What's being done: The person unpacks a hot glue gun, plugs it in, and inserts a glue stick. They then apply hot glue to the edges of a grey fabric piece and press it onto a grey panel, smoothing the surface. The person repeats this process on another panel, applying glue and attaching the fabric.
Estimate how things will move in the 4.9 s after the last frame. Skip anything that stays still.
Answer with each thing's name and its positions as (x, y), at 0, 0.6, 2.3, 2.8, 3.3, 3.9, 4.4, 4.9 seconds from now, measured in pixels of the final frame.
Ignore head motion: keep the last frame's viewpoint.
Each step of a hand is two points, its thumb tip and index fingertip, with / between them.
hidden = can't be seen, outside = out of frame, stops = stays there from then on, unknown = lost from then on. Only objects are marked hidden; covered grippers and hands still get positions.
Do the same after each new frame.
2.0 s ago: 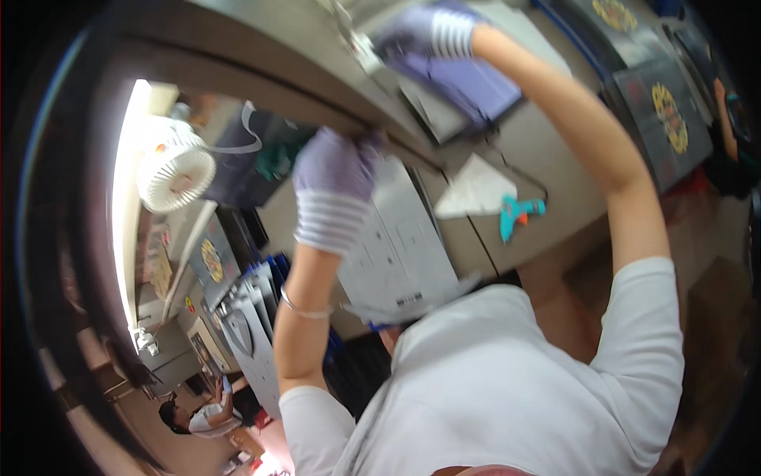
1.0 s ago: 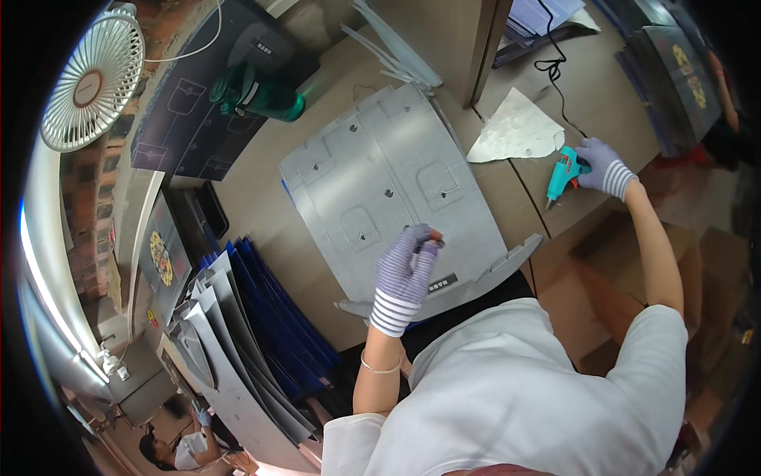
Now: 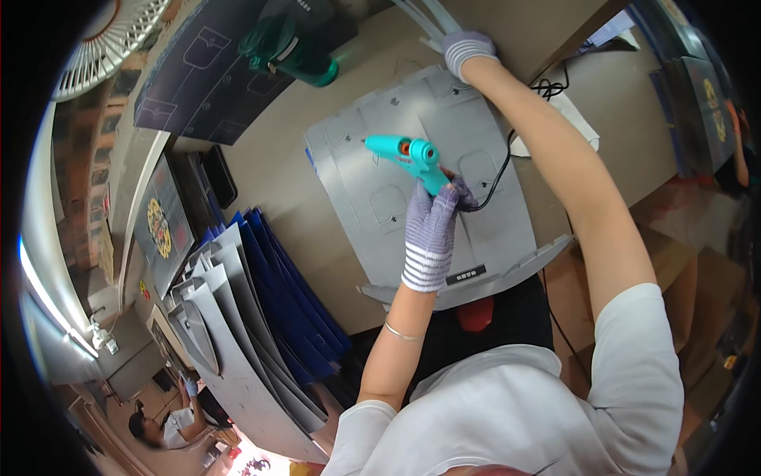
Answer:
teal hot glue gun: (413, 156) (426, 140) (411, 181) (417, 210) (407, 270) (423, 302) (417, 260) (423, 255)
long translucent glue stick: hidden hidden hidden outside (564, 329) (575, 338) (575, 303) (567, 314)
translucent glue stick: (442, 26) (515, 140) outside hidden hidden hidden hidden hidden
left hand: (450, 185)/(452, 175) (462, 176)/(463, 163) (451, 206)/(448, 196) (458, 233)/(452, 216) (452, 280)/(453, 264) (465, 307)/(461, 291) (459, 277)/(447, 263) (454, 272)/(440, 265)
right hand: (453, 52)/(453, 49) (477, 156)/(467, 140) (434, 29)/(435, 24) (426, 14)/(435, 0) (562, 336)/(567, 317) (578, 350)/(586, 328) (567, 307)/(575, 292) (530, 305)/(532, 290)

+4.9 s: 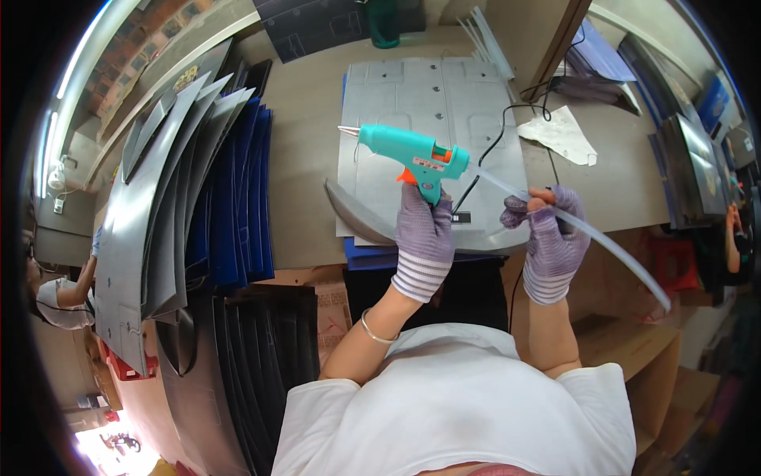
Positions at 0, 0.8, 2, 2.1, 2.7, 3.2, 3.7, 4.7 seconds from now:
teal hot glue gun: (415, 154) (438, 159) (476, 154) (478, 153) (497, 145) (614, 130) (584, 135) (588, 136)
long translucent glue stick: (580, 225) (568, 224) (559, 185) (559, 182) (581, 173) (665, 161) (640, 172) (651, 171)
left hand: (440, 195)/(427, 182) (455, 209)/(441, 193) (490, 222)/(479, 197) (487, 216)/(485, 196) (511, 203)/(506, 191) (561, 183)/(563, 167) (558, 160)/(547, 136) (549, 162)/(545, 152)
right hand: (534, 202)/(536, 190) (487, 196)/(495, 178) (488, 196)/(489, 182) (491, 194)/(490, 183) (507, 180)/(504, 162) (618, 152)/(612, 144) (583, 158)/(575, 151) (595, 159)/(593, 144)

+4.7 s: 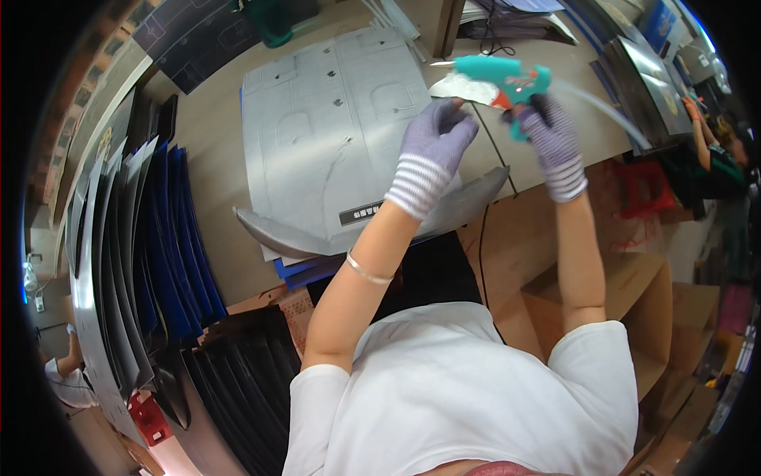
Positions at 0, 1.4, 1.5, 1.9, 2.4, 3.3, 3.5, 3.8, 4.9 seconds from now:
teal hot glue gun: (509, 79) (552, 92) (552, 93) (537, 86) (524, 90) stops
long translucent glue stick: (598, 105) (623, 125) (626, 128) (616, 119) (601, 111) stops
grey shirt-print panel with collar: (342, 133) (342, 133) (342, 133) (342, 133) (342, 133) (354, 140) stops
left hand: (469, 119)/(465, 108) (493, 88)/(492, 80) (489, 90)/(482, 75) (470, 111)/(476, 101) (305, 233)/(305, 208) (338, 258)/(343, 237) (337, 261)/(342, 237) (348, 266)/(345, 241) (354, 253)/(348, 250)
right hand: (526, 103)/(522, 86) (557, 117)/(547, 107) (556, 118)/(549, 105) (539, 103)/(546, 89) (554, 126)/(564, 110) (388, 246)/(374, 232) (400, 241)/(394, 227) (365, 190)/(350, 178) (350, 154)/(342, 151)

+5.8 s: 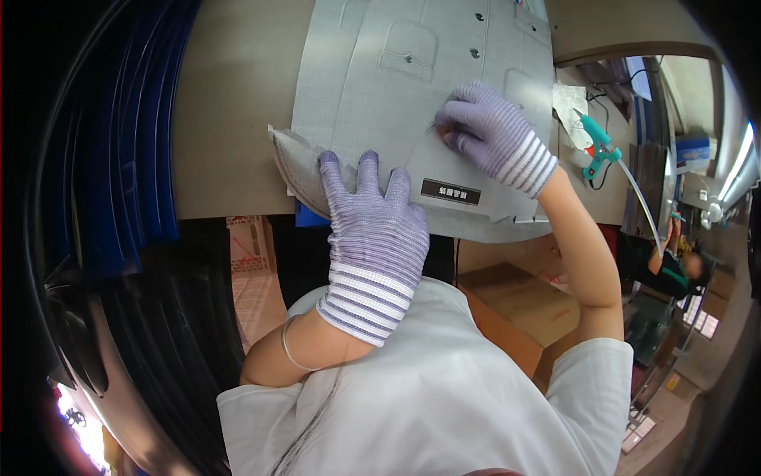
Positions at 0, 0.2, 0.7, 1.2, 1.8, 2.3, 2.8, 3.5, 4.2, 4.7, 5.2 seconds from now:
right hand: (453, 128)/(445, 114) (452, 126)/(445, 113) (452, 123)/(448, 109) (478, 121)/(477, 110) (435, 125)/(441, 112) (441, 132)/(438, 113) (443, 117)/(449, 104) (457, 115)/(463, 104) (467, 100)/(474, 90) (488, 103)/(493, 97) (506, 96)/(506, 93)

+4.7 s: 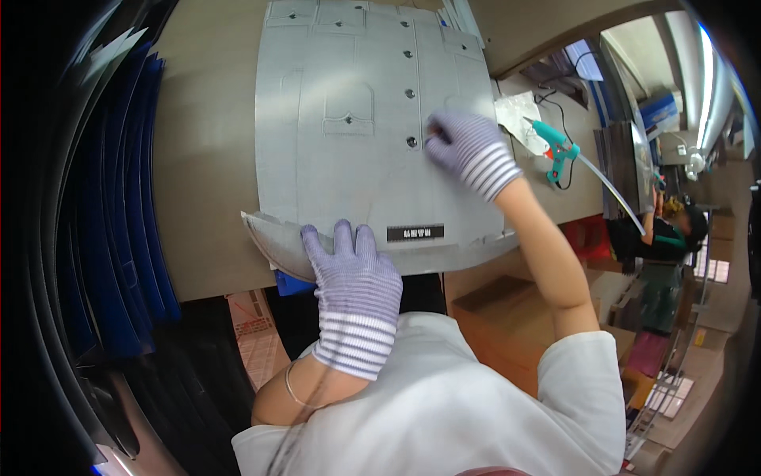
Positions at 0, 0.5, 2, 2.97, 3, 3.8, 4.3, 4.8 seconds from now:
left hand: (379, 271)/(368, 265) (378, 271)/(367, 259) (388, 266)/(378, 255) (390, 262)/(382, 252) (390, 263)/(382, 253) (388, 266)/(378, 255) (393, 263)/(383, 253) (385, 260)/(378, 251)
right hand: (434, 140)/(438, 132) (448, 129)/(449, 125) (397, 161)/(410, 148) (423, 141)/(431, 132) (432, 130)/(440, 122) (398, 160)/(409, 144) (449, 111)/(456, 104) (433, 175)/(429, 135)

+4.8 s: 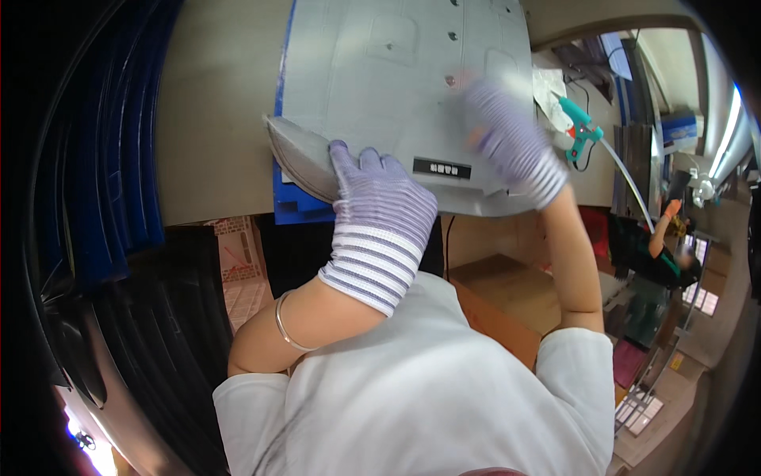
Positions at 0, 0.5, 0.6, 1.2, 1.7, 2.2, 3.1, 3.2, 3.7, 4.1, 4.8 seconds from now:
grey shirt-print panel with collar: (408, 79) (407, 76) (410, 79) (408, 77) (407, 79) (407, 80) (410, 78) (409, 76) (419, 64) (421, 70) (427, 73)
left hand: (395, 202)/(388, 192) (386, 212)/(383, 194) (388, 212)/(384, 196) (393, 212)/(386, 200) (398, 209)/(388, 195) (389, 215)/(385, 197) (396, 207)/(388, 197) (394, 205)/(386, 195) (392, 205)/(383, 192) (388, 203)/(384, 193) (353, 203)/(372, 178)
right hand: (457, 122)/(458, 81) (449, 104)/(450, 89) (440, 105)/(443, 93) (456, 81)/(462, 77) (437, 90)/(447, 84) (449, 89)/(451, 75) (444, 97)/(451, 90) (454, 107)/(458, 97) (448, 95)/(457, 90) (469, 78)/(470, 71) (556, 246)/(537, 235)

